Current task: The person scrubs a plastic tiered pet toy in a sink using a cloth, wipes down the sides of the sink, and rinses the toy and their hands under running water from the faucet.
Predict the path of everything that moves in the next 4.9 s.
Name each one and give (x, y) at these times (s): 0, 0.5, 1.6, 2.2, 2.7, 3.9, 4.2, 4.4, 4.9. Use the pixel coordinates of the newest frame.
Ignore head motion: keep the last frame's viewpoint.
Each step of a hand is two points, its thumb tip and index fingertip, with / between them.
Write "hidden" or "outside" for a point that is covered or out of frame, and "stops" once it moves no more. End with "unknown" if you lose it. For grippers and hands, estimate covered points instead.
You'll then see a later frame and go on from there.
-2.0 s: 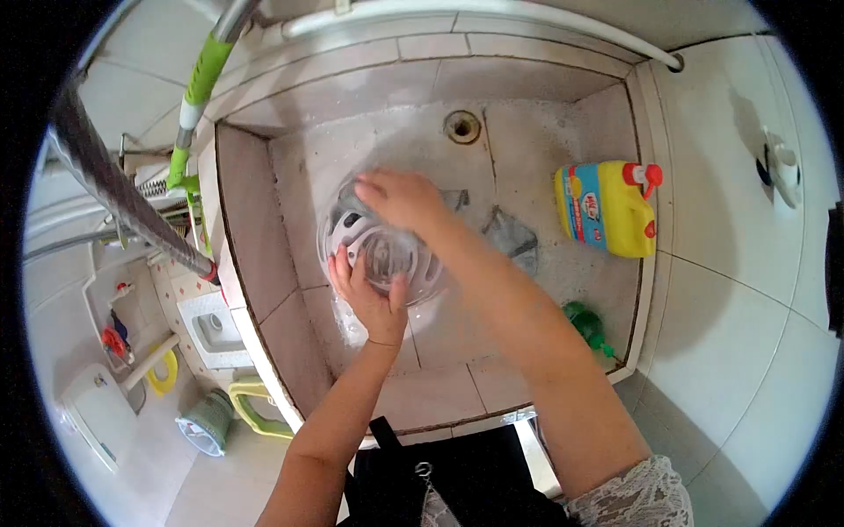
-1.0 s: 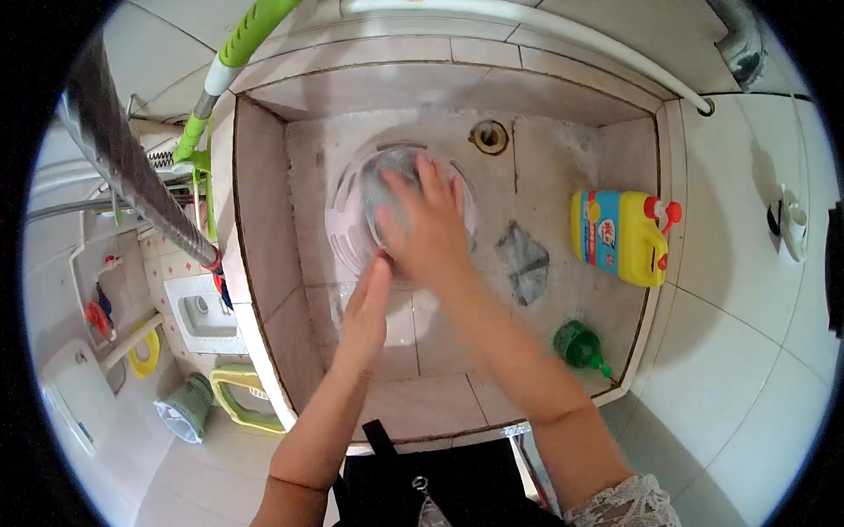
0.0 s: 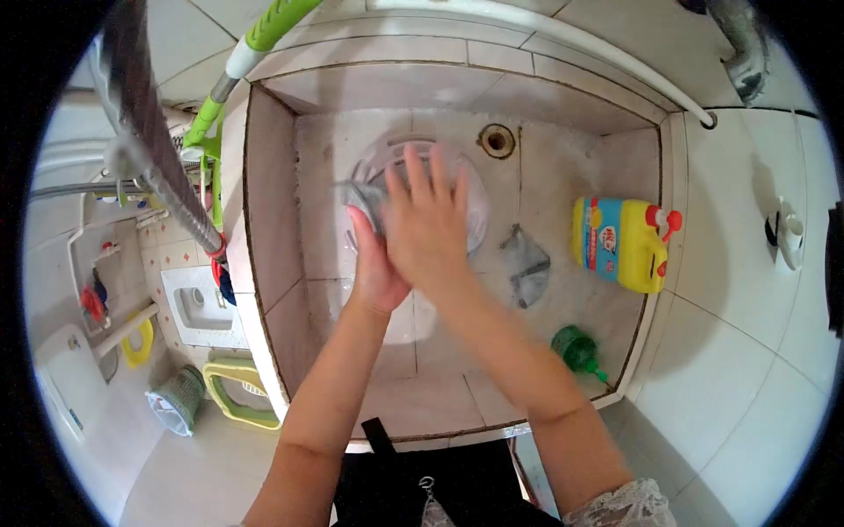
pale pink tiered plastic pet toy: (414, 206) (401, 213) (421, 218) (439, 274) (443, 273) (465, 270) (470, 274) (476, 277) (469, 282)
gray cleaning cloth: (373, 196) (414, 180) (465, 224) (418, 269) (462, 263) (503, 326) (445, 278) (511, 288) (443, 290)
left hand: (348, 211)/(412, 192) (344, 211)/(406, 182) (453, 243)/(427, 213) (461, 330)/(450, 281) (469, 321)/(452, 267) (468, 320)/(476, 286) (467, 324)/(479, 291) (474, 334)/(500, 306) (491, 328)/(488, 316)
right hand: (397, 199)/(406, 173) (410, 172)/(413, 151) (449, 179)/(447, 173) (393, 252)/(405, 243) (435, 241)/(431, 238) (480, 259)/(471, 252) (418, 251)/(426, 246) (499, 249)/(485, 249) (413, 272)/(423, 265)

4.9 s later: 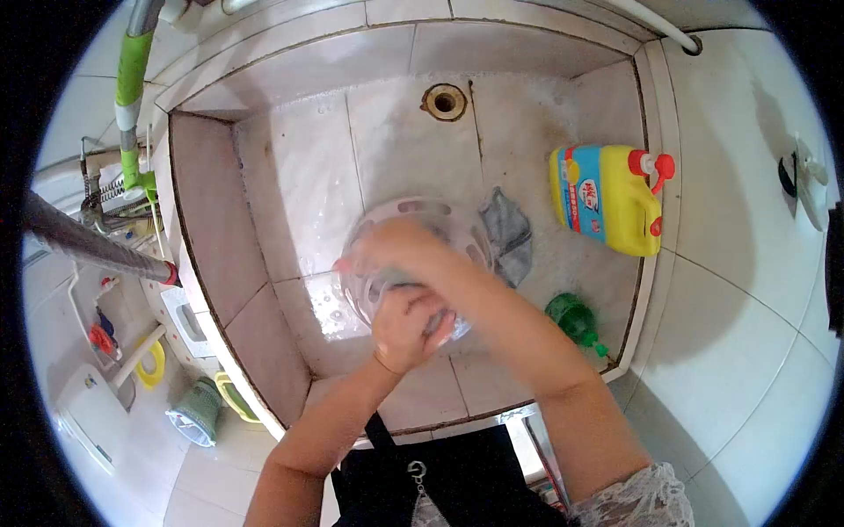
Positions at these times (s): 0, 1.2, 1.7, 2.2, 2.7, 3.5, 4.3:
pale pink tiered plastic pet toy: (417, 267) (386, 281) (387, 284) (366, 271) (385, 264) (367, 266) (356, 284)
gray cleaning cloth: (396, 278) hidden hidden (425, 280) (412, 230) (387, 252) (368, 279)
left hand: (450, 317)/(442, 305) (448, 332)/(453, 319) (429, 339)/(436, 332) (412, 308)/(416, 303) (406, 295)/(410, 294) (403, 309)/(408, 304) (390, 334)/(395, 329)
right hand: (357, 264)/(373, 253) (454, 277)/(433, 275) (350, 304)/(366, 290) (357, 230)/(383, 234) (408, 218)/(378, 222) (353, 264)/(343, 233) (342, 306)/(326, 278)

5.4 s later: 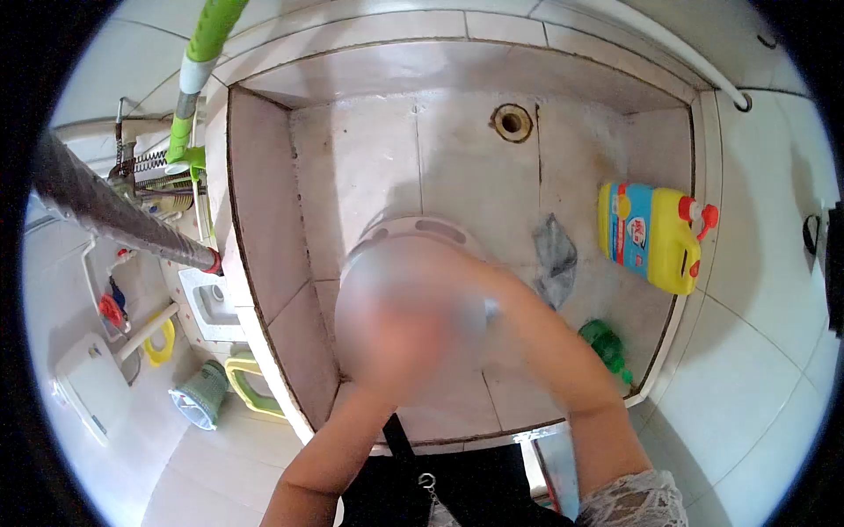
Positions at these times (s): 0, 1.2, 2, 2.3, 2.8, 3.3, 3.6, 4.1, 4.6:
pale pink tiered plastic pet toy: (413, 287) (386, 264) (394, 263) (402, 268) (422, 289) (426, 286) (430, 287) (428, 297) (434, 296)
gray cleaning cloth: hidden (387, 213) (363, 229) (366, 243) (371, 265) (459, 236) (445, 230) (493, 308) (485, 267)
left hand: (438, 330)/(441, 326) (422, 298)/(421, 295) (433, 306)/(435, 301) (446, 309)/(449, 303) (445, 333)/(451, 330) (452, 337)/(459, 332) (460, 336)/(468, 331) (456, 355)/(458, 350) (461, 354)/(466, 353)
right hand: (417, 279)/(408, 268) (397, 234)/(391, 213) (370, 238)/(367, 221) (462, 232)/(456, 237) (378, 258)/(395, 241) (438, 243)/(437, 246) (439, 237)/(440, 243) (486, 278)/(471, 282) (471, 263)/(466, 269)

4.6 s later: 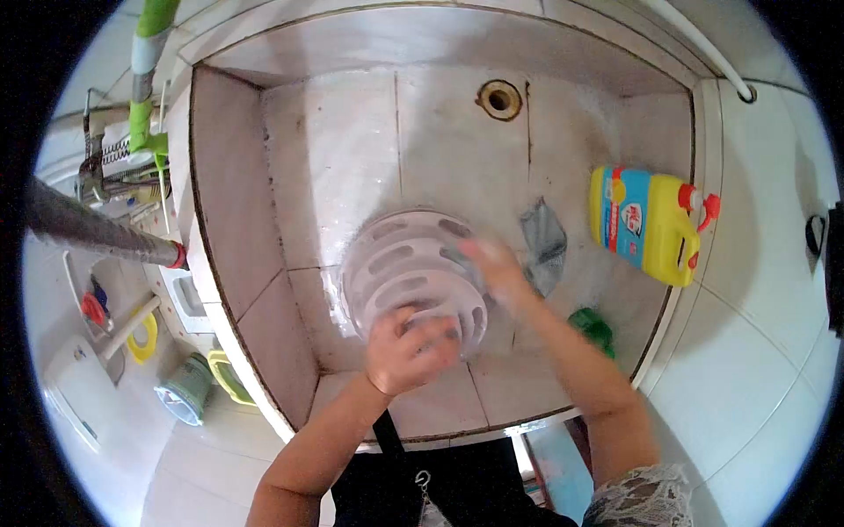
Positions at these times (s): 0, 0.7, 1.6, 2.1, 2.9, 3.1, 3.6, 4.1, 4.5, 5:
pale pink tiered plastic pet toy: (414, 286) (414, 237) (429, 240) (427, 240) (408, 266) (401, 279) (399, 275) (391, 276) (390, 280) (395, 270)
gray cleaning cloth: (470, 253) hidden hidden (412, 190) (465, 292) (477, 317) (482, 253) (459, 232) (360, 214) (427, 263)
left hand: (444, 349)/(450, 349) (438, 320)/(448, 304) (461, 292)/(465, 291) (459, 297)/(463, 293) (440, 315)/(449, 298) (415, 333)/(422, 321) (414, 334)/(419, 322) (415, 334)/(418, 322) (415, 336)/(420, 324) (427, 325)/(434, 309)
right hand: (455, 249)/(448, 255) (496, 219)/(470, 218) (499, 253)/(477, 248) (422, 214)/(424, 195) (465, 287)/(464, 271) (486, 293)/(489, 280) (472, 280)/(472, 250) (434, 274)/(415, 244) (397, 209)/(385, 194) (467, 264)/(456, 258)

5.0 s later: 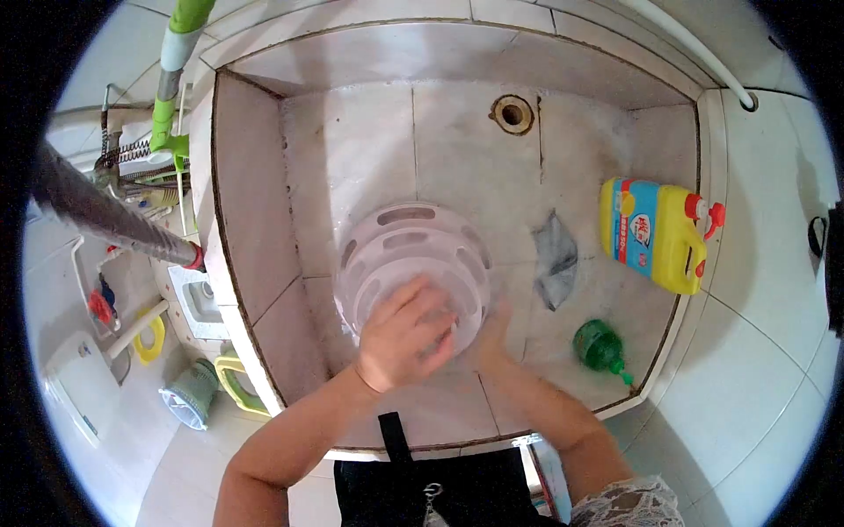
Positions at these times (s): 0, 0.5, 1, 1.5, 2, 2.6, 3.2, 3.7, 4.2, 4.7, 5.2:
pale pink tiered plastic pet toy: (413, 278) (418, 279) (415, 287) (420, 280) (420, 289) (421, 307) (373, 272) (380, 286) (379, 272) (425, 248) (407, 253)
gray cleaning cloth: (442, 273) (490, 311) (390, 215) (455, 219) (513, 282) (514, 256) (419, 261) (338, 266) (529, 244) (512, 328) (564, 300)
left hand: (443, 332)/(450, 316) (441, 331)/(450, 318) (440, 335)/(446, 322) (449, 337)/(451, 331) (454, 350)/(454, 341) (468, 372)/(476, 355) (437, 329)/(435, 309) (448, 337)/(441, 331) (428, 352)/(417, 331) (363, 293)/(355, 262) (344, 286)/(354, 284)
right hand: (480, 274)/(470, 269) (469, 270)/(464, 263) (410, 223)/(414, 210) (440, 239)/(444, 235) (492, 263)/(488, 259) (478, 266)/(482, 253) (492, 245)/(477, 235) (353, 285)/(356, 249) (506, 253)/(502, 239) (503, 319)/(485, 310) (576, 307)/(584, 283)

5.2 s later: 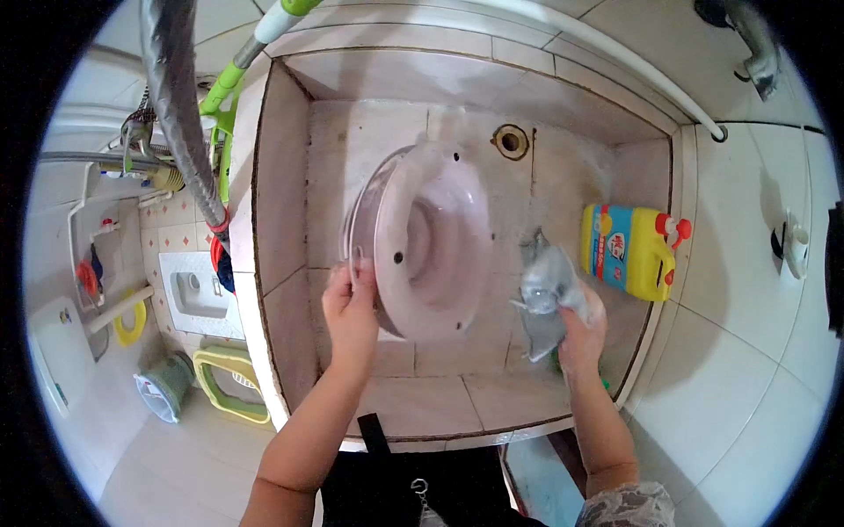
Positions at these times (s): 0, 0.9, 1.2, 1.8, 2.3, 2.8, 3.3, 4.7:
pale pink tiered plastic pet toy: (419, 241) (421, 195) (432, 186) (441, 185) (429, 186) (429, 187) (426, 191) (432, 186)
gray cleaning cloth: (547, 298) (430, 221) (415, 177) (419, 172) (426, 175) (409, 185) (395, 177) (438, 172)
left hand: (361, 264)/(370, 264) (395, 200)/(387, 163) (405, 159)/(405, 117) (421, 147)/(427, 103) (417, 146)/(421, 103) (416, 142)/(417, 101) (413, 146)/(422, 112) (448, 132)/(414, 110)
right hand: (558, 304)/(565, 284) (426, 244)/(411, 221) (399, 211)/(392, 192) (394, 175)/(391, 155) (392, 180)/(384, 169) (363, 183)/(362, 165) (385, 195)/(379, 175) (398, 152)/(394, 138)

